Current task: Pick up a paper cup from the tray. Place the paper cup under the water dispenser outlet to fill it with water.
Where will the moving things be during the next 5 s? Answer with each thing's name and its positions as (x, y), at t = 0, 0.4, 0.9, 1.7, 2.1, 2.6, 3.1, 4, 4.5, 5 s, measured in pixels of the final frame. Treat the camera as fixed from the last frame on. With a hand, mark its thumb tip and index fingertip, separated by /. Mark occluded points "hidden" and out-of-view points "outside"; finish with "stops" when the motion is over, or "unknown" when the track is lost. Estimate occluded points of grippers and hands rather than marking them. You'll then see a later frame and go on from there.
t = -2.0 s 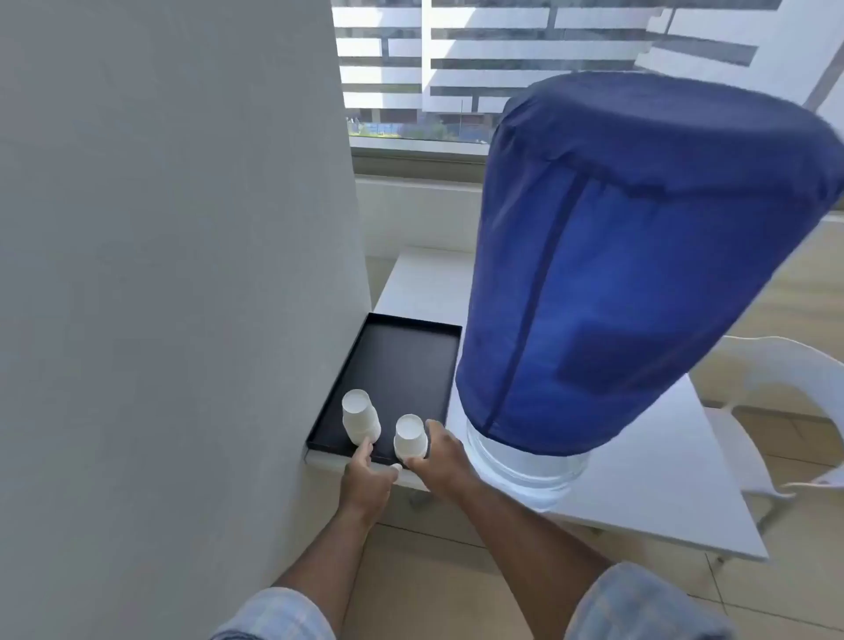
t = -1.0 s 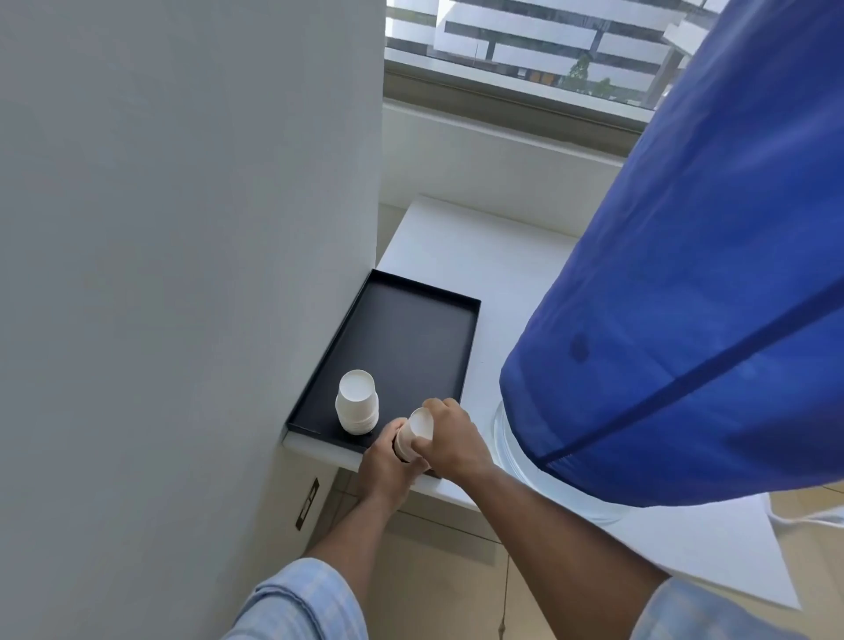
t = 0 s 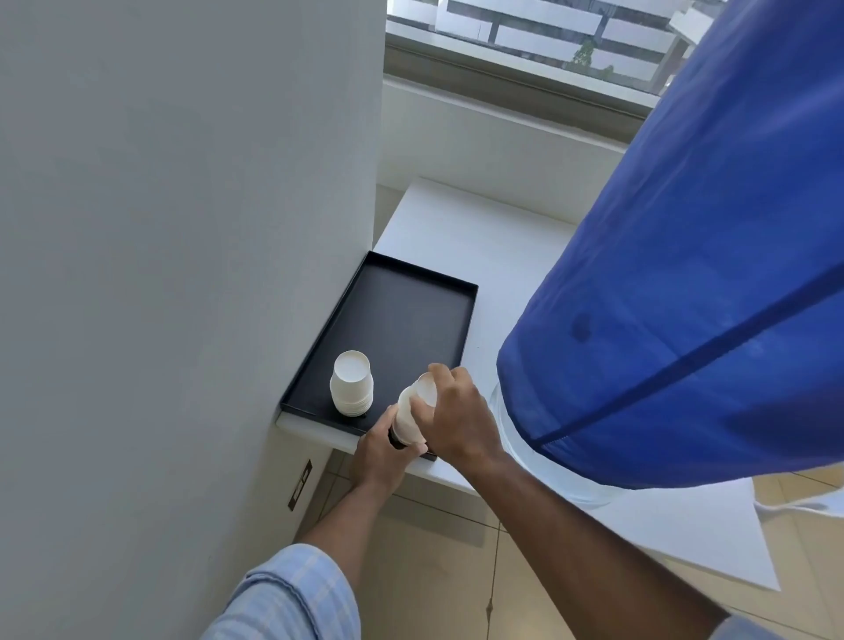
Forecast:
white paper cup: (418, 400) (433, 421) (458, 515) (541, 575) (551, 560) (544, 559) stops
left hand: (430, 448)/(416, 419) (385, 426)/(399, 429) (463, 535)/(448, 526) (539, 587)/(554, 541) (543, 575)/(542, 559) (554, 540)/(556, 548) (555, 535)/(557, 535) (560, 539)/(557, 533) (560, 541)/(557, 537) (558, 538)/(555, 540)
right hand: (418, 394)/(432, 369) (430, 456)/(452, 421) (429, 541)/(467, 496) (518, 592)/(539, 570) (527, 572)/(547, 553) (523, 579)/(548, 554) (525, 579)/(549, 554) (525, 576)/(551, 555) (523, 571)/(545, 551) (521, 569)/(548, 549)

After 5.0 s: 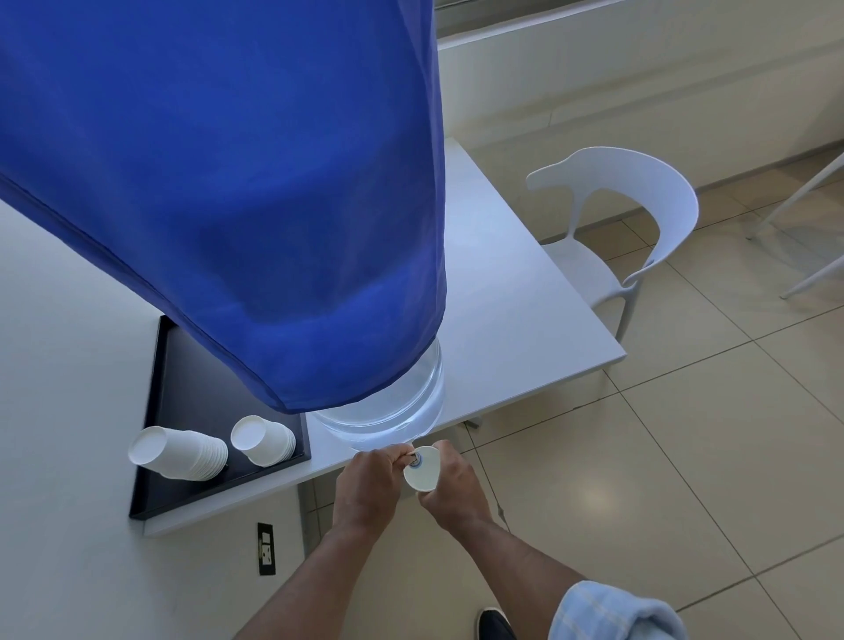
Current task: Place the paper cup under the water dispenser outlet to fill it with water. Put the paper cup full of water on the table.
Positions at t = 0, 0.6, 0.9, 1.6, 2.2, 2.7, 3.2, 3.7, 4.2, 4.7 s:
white paper cup: (422, 470) (424, 471) (424, 472) (423, 471) (424, 470) (422, 472) (439, 474) (488, 456) (501, 387) (492, 357)
left hand: (409, 450)/(413, 452) (410, 450)/(411, 447) (409, 448)/(411, 446) (410, 451)/(411, 449) (410, 462)/(411, 464) (425, 485)/(413, 455) (425, 478)/(414, 449) stops
right hand: (414, 490)/(427, 458) (415, 495)/(427, 460) (416, 494)/(427, 461) (411, 493)/(425, 460) (413, 488)/(425, 458) (411, 492)/(426, 461) (432, 492)/(443, 465) (476, 476)/(493, 443) (486, 405)/(510, 373) (479, 374)/(503, 346)

